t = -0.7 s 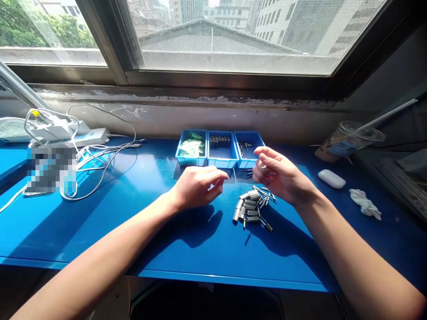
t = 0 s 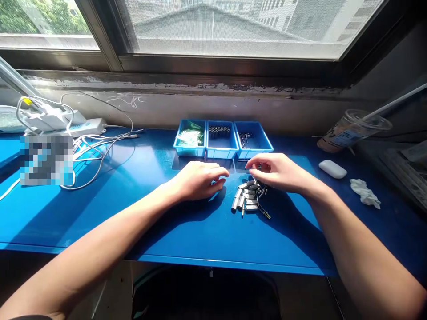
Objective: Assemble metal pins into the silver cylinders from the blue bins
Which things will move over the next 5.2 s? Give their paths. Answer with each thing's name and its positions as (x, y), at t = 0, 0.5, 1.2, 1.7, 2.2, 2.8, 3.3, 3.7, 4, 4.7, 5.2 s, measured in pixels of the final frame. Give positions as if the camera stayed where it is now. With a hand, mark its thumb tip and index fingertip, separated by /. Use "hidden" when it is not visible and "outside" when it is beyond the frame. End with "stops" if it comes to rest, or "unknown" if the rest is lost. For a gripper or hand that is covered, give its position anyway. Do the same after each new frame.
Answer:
silver cylinder: (238, 194) (237, 195) (236, 192) (237, 181) (234, 163) (219, 131) (220, 131) (222, 130) (221, 130) hidden hidden
right hand: (251, 171)/(247, 170) (238, 202)/(233, 196) (237, 196)/(235, 193) (236, 187)/(230, 183) (236, 166)/(230, 157) (225, 135)/(218, 134) (225, 136)/(222, 136) (225, 134)/(224, 135) (225, 131)/(222, 133) (231, 133)/(225, 132) (258, 177)/(255, 177)

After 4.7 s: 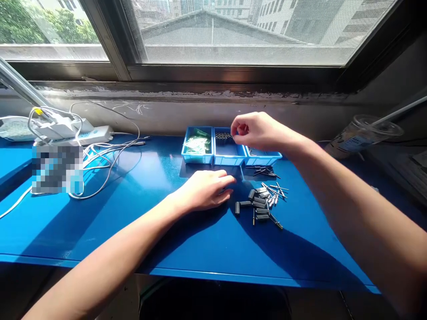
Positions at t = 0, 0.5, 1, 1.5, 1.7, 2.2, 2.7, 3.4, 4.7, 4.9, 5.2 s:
thin metal pin: hidden hidden (261, 175) (293, 154) (276, 143) (267, 151) hidden hidden hidden hidden hidden
silver cylinder: (238, 208) (238, 208) (238, 208) (238, 208) (238, 208) (238, 208) (238, 208) (239, 203) (235, 175) stops
left hand: (230, 190)/(233, 184) (231, 191)/(235, 185) (231, 191)/(235, 183) (231, 192)/(235, 184) (232, 192)/(235, 183) (232, 192)/(236, 183) (230, 189)/(234, 183) (231, 191)/(233, 185) (239, 179)/(226, 183) (241, 181)/(226, 184) (235, 179)/(224, 184)
right hand: (239, 141)/(233, 140) (267, 185)/(263, 184) (263, 180)/(258, 178) (283, 143)/(299, 159) (281, 139)/(285, 150) (265, 148)/(266, 149) (247, 189)/(247, 186) (239, 208)/(238, 208) (238, 179)/(236, 175) (233, 180)/(235, 179) (235, 182)/(230, 177)

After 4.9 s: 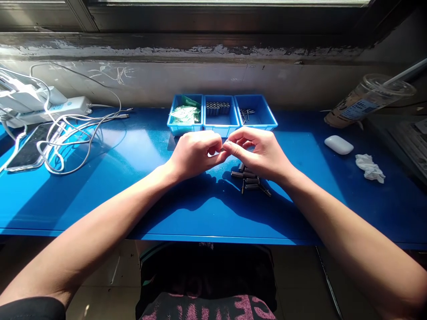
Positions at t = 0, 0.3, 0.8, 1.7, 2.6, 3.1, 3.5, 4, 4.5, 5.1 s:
silver cylinder: (223, 145) (223, 146) (226, 143) (245, 112) (222, 109) (222, 108) hidden hidden hidden hidden
silver cylinder: (237, 174) (237, 174) (237, 174) (237, 174) (237, 174) (237, 174) (237, 174) (234, 173) (222, 162) (221, 152)
left hand: (230, 150)/(215, 154) (224, 148)/(213, 155) (224, 148)/(219, 151) (225, 156)/(221, 147) (221, 160)/(228, 147) (221, 160)/(226, 152) (221, 160)/(225, 152) (218, 161)/(219, 157) (218, 161)/(220, 157) (218, 160)/(216, 159)
right hand: (221, 148)/(225, 148) (223, 149)/(219, 146) (229, 145)/(219, 140) (244, 122)/(241, 111) (224, 110)/(222, 114) (227, 107)/(223, 111) (220, 105)/(221, 106) (235, 174)/(228, 166) (231, 168)/(227, 170) (225, 151)/(223, 152)

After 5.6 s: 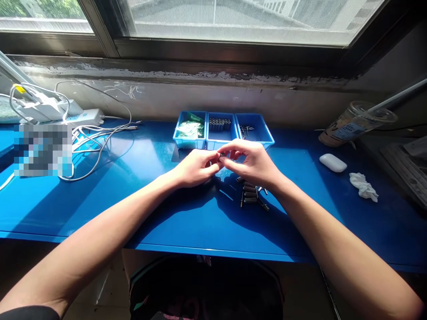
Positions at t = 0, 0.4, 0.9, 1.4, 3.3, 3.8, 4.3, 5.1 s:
silver cylinder: (222, 156) (229, 122) (226, 123) (226, 122) hidden hidden hidden hidden
thin metal pin: hidden hidden hidden hidden hidden (249, 162) (253, 152) (270, 118)
left hand: (222, 164)/(220, 168) (223, 173)/(224, 169) (224, 174)/(224, 170) (224, 176)/(224, 171) (175, 245)/(176, 254) unknown
right hand: (222, 160)/(217, 156) (230, 123)/(227, 123) (228, 128)/(226, 126) (228, 125)/(227, 125) (253, 167)/(253, 167) (251, 166)/(252, 166) (255, 150)/(254, 149) (276, 119)/(276, 121)

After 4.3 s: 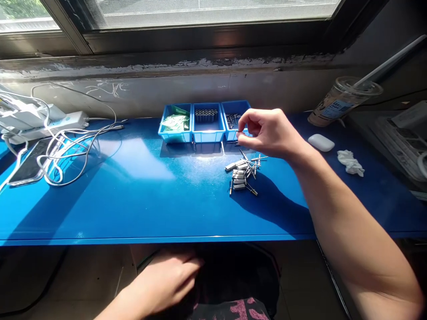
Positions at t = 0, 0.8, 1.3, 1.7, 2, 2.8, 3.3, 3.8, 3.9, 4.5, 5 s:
thin metal pin: (238, 139) (249, 101) (248, 114) (244, 124) hidden hidden hidden hidden hidden hidden hidden
silver cylinder: (230, 167) (230, 167) (230, 167) (230, 167) (230, 167) (230, 167) (225, 159) (201, 155) (199, 157) (192, 157) (216, 114)
right hand: (240, 137)/(240, 136) (254, 102)/(256, 104) (249, 107)/(257, 120) (243, 124)/(245, 123) (232, 136)/(235, 134) (229, 173)/(220, 169) (222, 164)/(211, 159) (201, 160)/(194, 145) (197, 161)/(192, 144) (194, 160)/(193, 157) (217, 116)/(216, 116)

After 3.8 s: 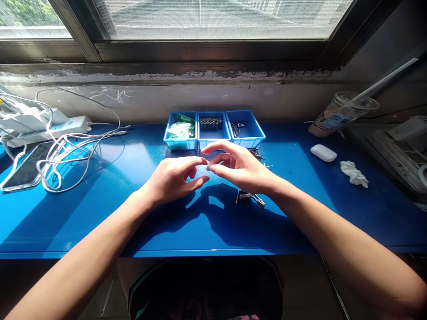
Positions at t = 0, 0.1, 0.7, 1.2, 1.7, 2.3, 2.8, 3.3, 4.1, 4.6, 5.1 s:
silver cylinder: (208, 164) (207, 166) (200, 167) (221, 123) (221, 123) (221, 123) (220, 122) hidden hidden hidden hidden
pile of silver cylinders and pins: (249, 194) (249, 194) (249, 194) (249, 194) (249, 194) (249, 194) (249, 194) (249, 194) (255, 182) hidden hidden
bunch of dark metal pins: (250, 154) (250, 154) (250, 154) (250, 154) (250, 154) hidden hidden hidden (250, 157) (246, 155) (232, 160)
left hand: (206, 176)/(206, 165) (207, 175)/(206, 168) (204, 169)/(199, 167) (201, 169)/(203, 167) (205, 174)/(206, 174) (206, 174)/(207, 175) (206, 174)/(206, 175) (207, 177)/(208, 176) (249, 214)/(255, 193) (273, 202)/(277, 183) (240, 191)/(247, 190)
right hand: (209, 169)/(202, 154) (205, 170)/(200, 152) (202, 169)/(200, 166) (221, 124)/(221, 125) (224, 123)/(222, 121) (224, 121)/(222, 118) (223, 120)/(221, 119) (235, 143)/(232, 146) (252, 159)/(249, 153) (249, 160)/(251, 167) (229, 157)/(230, 161)

